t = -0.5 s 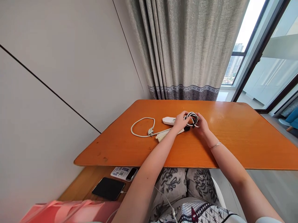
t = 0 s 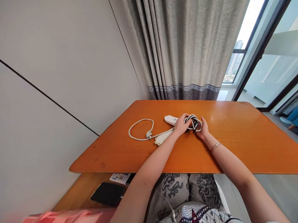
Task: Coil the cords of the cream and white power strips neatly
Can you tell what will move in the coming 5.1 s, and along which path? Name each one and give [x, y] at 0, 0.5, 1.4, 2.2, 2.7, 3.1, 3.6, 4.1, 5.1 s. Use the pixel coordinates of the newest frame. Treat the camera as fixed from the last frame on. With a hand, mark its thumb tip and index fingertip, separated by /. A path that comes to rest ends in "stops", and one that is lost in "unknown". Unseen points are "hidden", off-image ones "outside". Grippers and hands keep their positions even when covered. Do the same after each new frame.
left hand: [190, 119]/[190, 117] [196, 124]/[192, 118] [194, 124]/[192, 119] [189, 118]/[185, 117] [189, 119]/[184, 118] [187, 119]/[184, 117] [185, 118]/[185, 117] [183, 123]/[184, 115] [189, 125]/[191, 119]
right hand: [199, 116]/[195, 119] [196, 117]/[194, 119] [199, 116]/[196, 120] [191, 119]/[192, 120] [185, 128]/[190, 119] [185, 126]/[188, 118] [187, 124]/[189, 118] [193, 122]/[193, 120] [195, 119]/[194, 118]

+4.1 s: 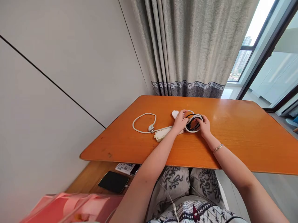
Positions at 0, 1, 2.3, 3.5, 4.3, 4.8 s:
cream power strip with black cord: [167, 133] [165, 133] [169, 129] [170, 127] [171, 127] [180, 121]
white power strip with white cord: [176, 115] [176, 114] [170, 103] [169, 103] [171, 99] [171, 99]
left hand: [186, 119]/[188, 111] [192, 121]/[194, 115] [182, 109]/[182, 110] [180, 113]/[179, 114] [187, 113]/[187, 117] [185, 96]/[186, 102]
right hand: [196, 118]/[197, 117] [198, 115]/[198, 115] [210, 111]/[209, 109] [188, 116]/[184, 115] [193, 109]/[190, 107] [201, 105]/[202, 102]

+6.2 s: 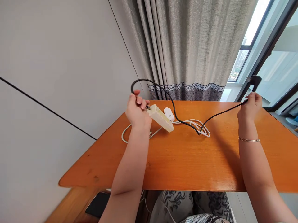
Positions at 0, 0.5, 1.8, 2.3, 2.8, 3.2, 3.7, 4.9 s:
cream power strip with black cord: [161, 118] [153, 115] [152, 116] [152, 116] [151, 116] [160, 121] [179, 125] [181, 123]
left hand: [130, 92]/[136, 92] [117, 97]/[119, 92] [115, 94]/[120, 91] [115, 94]/[120, 90] [110, 96]/[116, 92] [132, 90]/[143, 94] [164, 77]/[171, 91] [188, 94]/[187, 100]

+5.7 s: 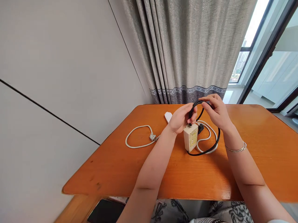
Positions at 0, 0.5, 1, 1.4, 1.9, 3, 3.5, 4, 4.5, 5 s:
cream power strip with black cord: [191, 137] [188, 137] [189, 134] [190, 134] [186, 129] [186, 133] [185, 131] [190, 142] stops
left hand: [194, 103]/[195, 112] [194, 104]/[196, 113] [178, 91]/[178, 105] [178, 94]/[177, 108] [167, 87]/[172, 103] [190, 99]/[189, 113] [182, 101]/[182, 114] [195, 103]/[192, 117] [190, 97]/[190, 114] [193, 102]/[191, 114]
right hand: [202, 103]/[197, 100] [198, 105]/[202, 109] [200, 117]/[197, 106] [203, 102]/[200, 101] [200, 130]/[193, 110] [188, 136]/[182, 126] [192, 176]/[179, 116] [205, 105]/[195, 99] [200, 109]/[194, 104] [201, 109]/[194, 106]

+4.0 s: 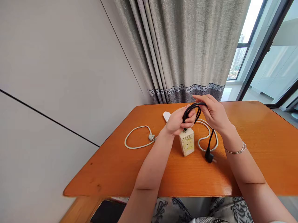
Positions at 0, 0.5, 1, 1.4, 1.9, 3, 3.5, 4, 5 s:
cream power strip with black cord: [187, 141] [190, 141] [189, 141] [189, 141] [190, 142] [180, 127] [176, 126] [184, 143] [186, 141]
left hand: [191, 102]/[188, 116] [186, 96]/[187, 113] [190, 101]/[187, 113] [190, 101]/[188, 113] [191, 98]/[191, 115] [156, 87]/[166, 103] [169, 95]/[176, 91] [193, 107]/[193, 119] [192, 103]/[185, 116]
right hand: [201, 103]/[191, 98] [197, 107]/[191, 103] [198, 108]/[191, 105] [197, 103]/[196, 107] [199, 98]/[201, 107] [189, 125]/[186, 119] [190, 119]/[182, 115] [189, 116]/[190, 114] [200, 109]/[198, 98]

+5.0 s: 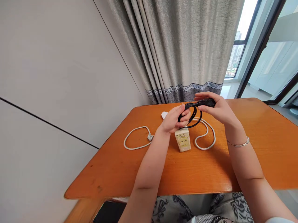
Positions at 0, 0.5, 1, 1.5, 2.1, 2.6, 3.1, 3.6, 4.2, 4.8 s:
cream power strip with black cord: [183, 139] [182, 141] [178, 145] [179, 144] [179, 143] [179, 135] [178, 128] [188, 112] [198, 109] [194, 109]
left hand: [187, 102]/[182, 115] [189, 102]/[189, 112] [193, 110]/[186, 121] [195, 107]/[187, 114] [187, 104]/[184, 114] [175, 92]/[177, 102] [160, 90]/[164, 98] [171, 94]/[172, 103] [185, 102]/[184, 110] [188, 105]/[190, 107]
right hand: [196, 108]/[194, 97] [196, 106]/[195, 102] [192, 113]/[191, 106] [193, 110]/[192, 96] [190, 111]/[191, 89] [183, 119]/[185, 96] [186, 135]/[181, 127] [196, 110]/[190, 99] [199, 96]/[215, 81] [190, 104]/[191, 102]

